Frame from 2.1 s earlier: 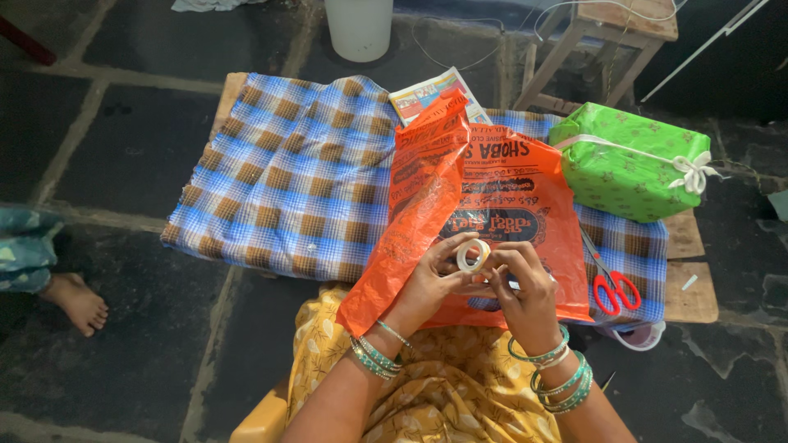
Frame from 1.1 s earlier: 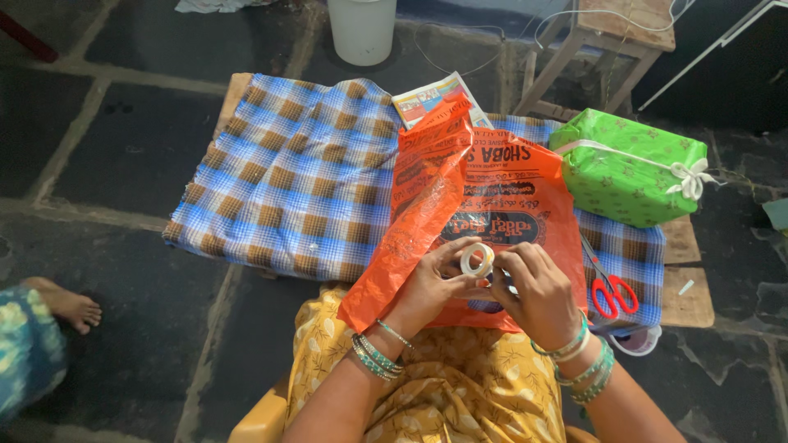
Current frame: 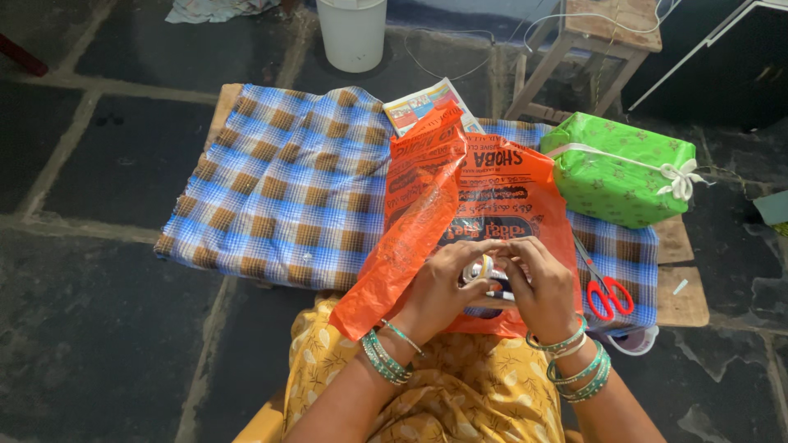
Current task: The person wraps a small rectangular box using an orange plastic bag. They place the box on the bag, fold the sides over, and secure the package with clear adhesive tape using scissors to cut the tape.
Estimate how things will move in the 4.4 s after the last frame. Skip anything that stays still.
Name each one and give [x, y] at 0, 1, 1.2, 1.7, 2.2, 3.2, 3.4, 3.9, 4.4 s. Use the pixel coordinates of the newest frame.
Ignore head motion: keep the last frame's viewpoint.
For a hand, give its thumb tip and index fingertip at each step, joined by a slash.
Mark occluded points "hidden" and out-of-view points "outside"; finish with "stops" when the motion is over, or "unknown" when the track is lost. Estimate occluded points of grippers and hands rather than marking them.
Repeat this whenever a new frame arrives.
small roll of clear tape: [479, 268] [481, 250] [475, 251] stops
red-handled scissors: [600, 283] [588, 286] [597, 297] [617, 326] [577, 303] [579, 295] [583, 297] [574, 295] [602, 269]
left hand: [486, 282]/[496, 241] [475, 256]/[487, 233] [477, 254]/[484, 231] [478, 260]/[484, 234] [480, 266]/[489, 240] [484, 271]/[492, 241] [483, 273]/[490, 232] [482, 274]/[488, 227] [481, 270]/[484, 220]
right hand: [502, 259]/[505, 250] [594, 302]/[609, 304] [601, 307]/[615, 310] [615, 333]/[609, 308] [595, 326]/[597, 304] [597, 319]/[606, 296] [605, 323]/[611, 292] [597, 326]/[605, 290] [603, 290]/[624, 284]

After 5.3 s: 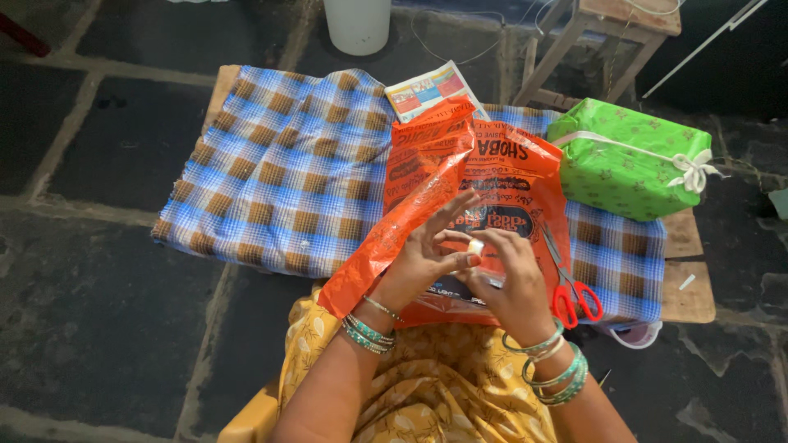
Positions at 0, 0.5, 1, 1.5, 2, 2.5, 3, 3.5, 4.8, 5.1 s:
small roll of clear tape: [475, 249] [565, 245] [554, 255] [549, 255] [542, 255] [534, 254] stops
small dark rectangular box: [458, 289] [458, 289] [458, 289] [458, 289] [458, 289] [458, 289] [458, 289] [458, 289] [492, 273] [497, 269]
left hand: [479, 260]/[471, 187] [453, 229]/[451, 183] [458, 216]/[461, 181] [436, 210]/[454, 181] [438, 215]/[451, 176] [467, 222]/[485, 202] [453, 219]/[467, 187] [470, 230]/[473, 188] [474, 286]/[472, 277] [475, 293]/[477, 271]
right hand: [469, 271]/[479, 231] [550, 257]/[589, 217] [540, 267]/[567, 225] [495, 222]/[489, 215] [511, 222]/[510, 218] [522, 275]/[517, 269] [497, 228]/[493, 226] [520, 237]/[517, 234] [513, 291]/[509, 281] [512, 288]/[507, 281]

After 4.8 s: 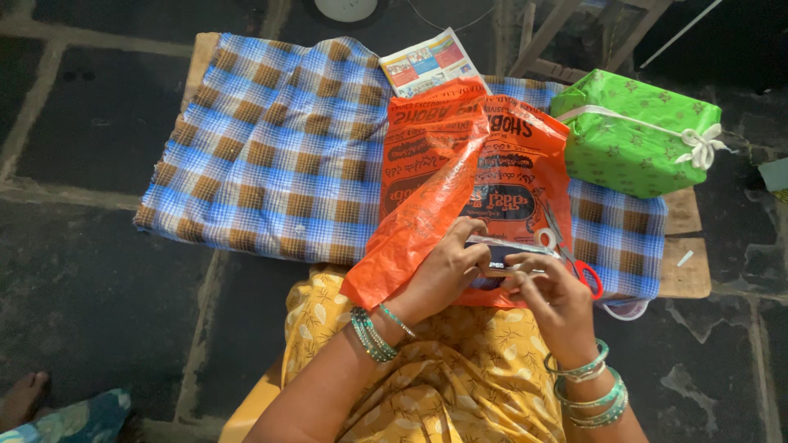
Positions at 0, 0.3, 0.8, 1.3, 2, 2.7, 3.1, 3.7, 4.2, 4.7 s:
small dark rectangular box: [502, 257] [508, 253] [515, 251] [516, 251] [512, 255] [510, 244] [506, 239] [491, 243] stops
left hand: [482, 270]/[481, 261] [484, 277]/[486, 256] [485, 271]/[484, 262] [479, 253]/[477, 249] [482, 242]/[484, 237] [476, 268]/[481, 238] [476, 250]/[480, 240] [477, 241]/[479, 239] stops
right hand: [524, 276]/[520, 265] [522, 273]/[516, 265] [535, 271]/[531, 266] [504, 287]/[508, 278] [500, 291]/[503, 282] [519, 256]/[514, 254] [518, 253]/[517, 251] [497, 250]/[501, 244] [495, 246]/[507, 238] [501, 242]/[517, 232]

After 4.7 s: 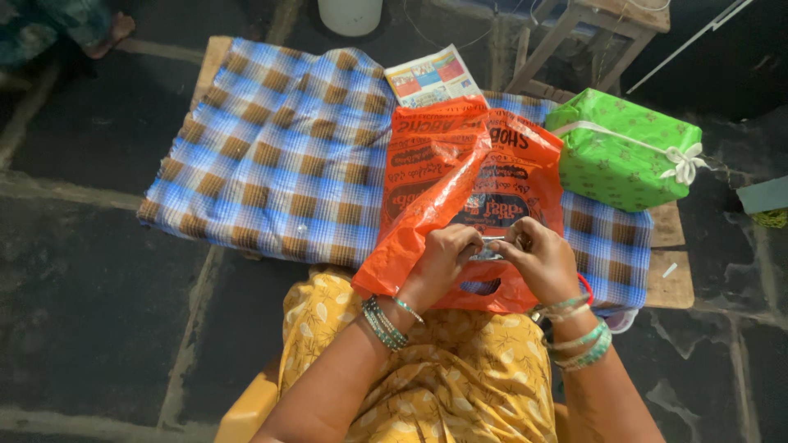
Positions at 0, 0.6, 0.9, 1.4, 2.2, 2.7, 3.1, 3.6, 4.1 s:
small roll of clear tape: hidden hidden hidden [536, 246] [541, 256] [569, 240] [566, 232] stops
orange plastic bag: [465, 206] [425, 212] [403, 215] [433, 226] [451, 230] [453, 232] [422, 233] [423, 244] [441, 240]
small dark rectangular box: [491, 247] [477, 232] [483, 203] [437, 201] hidden hidden hidden hidden hidden
left hand: [474, 249]/[476, 246] [338, 191]/[335, 138] [270, 212]/[274, 200] [366, 208]/[352, 228] [398, 193]/[366, 166] [409, 151]/[383, 128] [314, 197]/[306, 194] [335, 203]/[315, 179] [326, 242]/[312, 258]
right hand: [498, 249]/[512, 240] [520, 250]/[522, 215] [527, 215]/[537, 206] [482, 225]/[491, 213] [532, 264]/[550, 241] [554, 245]/[569, 227] [495, 246]/[500, 211] [525, 241]/[552, 219] [555, 230]/[572, 207]

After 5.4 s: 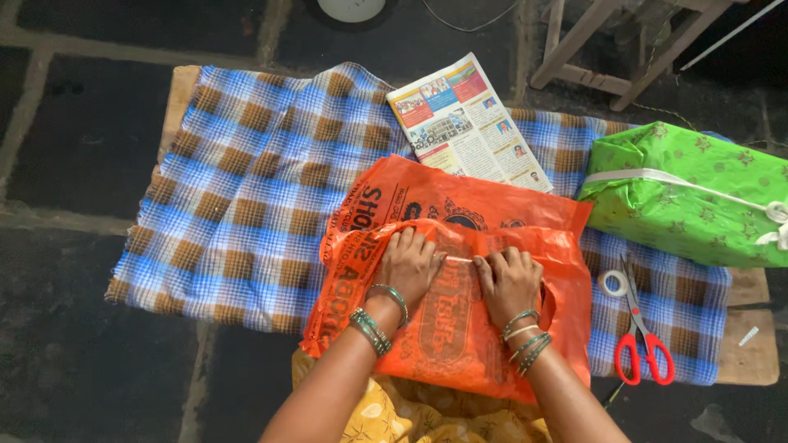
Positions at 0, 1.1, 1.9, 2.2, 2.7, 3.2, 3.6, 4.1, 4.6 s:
orange plastic bag: [456, 277] [466, 295] [479, 319] [460, 321] [453, 333] [450, 329] [462, 314] [457, 292] [443, 293]
left hand: [444, 253]/[429, 250] [431, 246]/[415, 259] [457, 254]/[457, 254] [413, 326]/[449, 305] [391, 319]/[414, 283] [407, 344]/[431, 301] [440, 341]/[460, 311] [449, 344]/[447, 301] [444, 283]/[454, 273]
right hand: [478, 260]/[488, 263] [521, 266]/[527, 291] [444, 345]/[444, 307] [459, 346]/[457, 325] [537, 363]/[514, 338] [546, 385]/[513, 347] [515, 394]/[520, 358] [489, 362]/[495, 317] [530, 347]/[525, 317]

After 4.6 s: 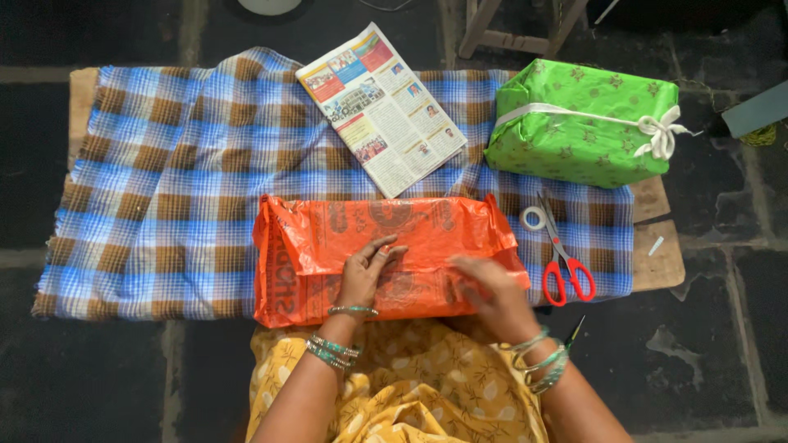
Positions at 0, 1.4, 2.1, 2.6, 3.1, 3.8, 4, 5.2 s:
small roll of clear tape: [533, 218] [415, 267] [409, 275] [411, 275] [408, 270] stops
left hand: [386, 249]/[396, 238] [399, 269]/[411, 262] [407, 274]/[416, 263] [413, 276]/[416, 264] [408, 271]/[417, 262] [407, 263]/[417, 267] [405, 264]/[413, 261] [406, 266]/[412, 257]
right hand: [466, 288]/[456, 262] [419, 290]/[429, 251] [409, 295]/[414, 256] [418, 277]/[415, 256] [411, 286]/[410, 248] [407, 283]/[404, 249] [411, 279]/[407, 244] [422, 260]/[419, 247]

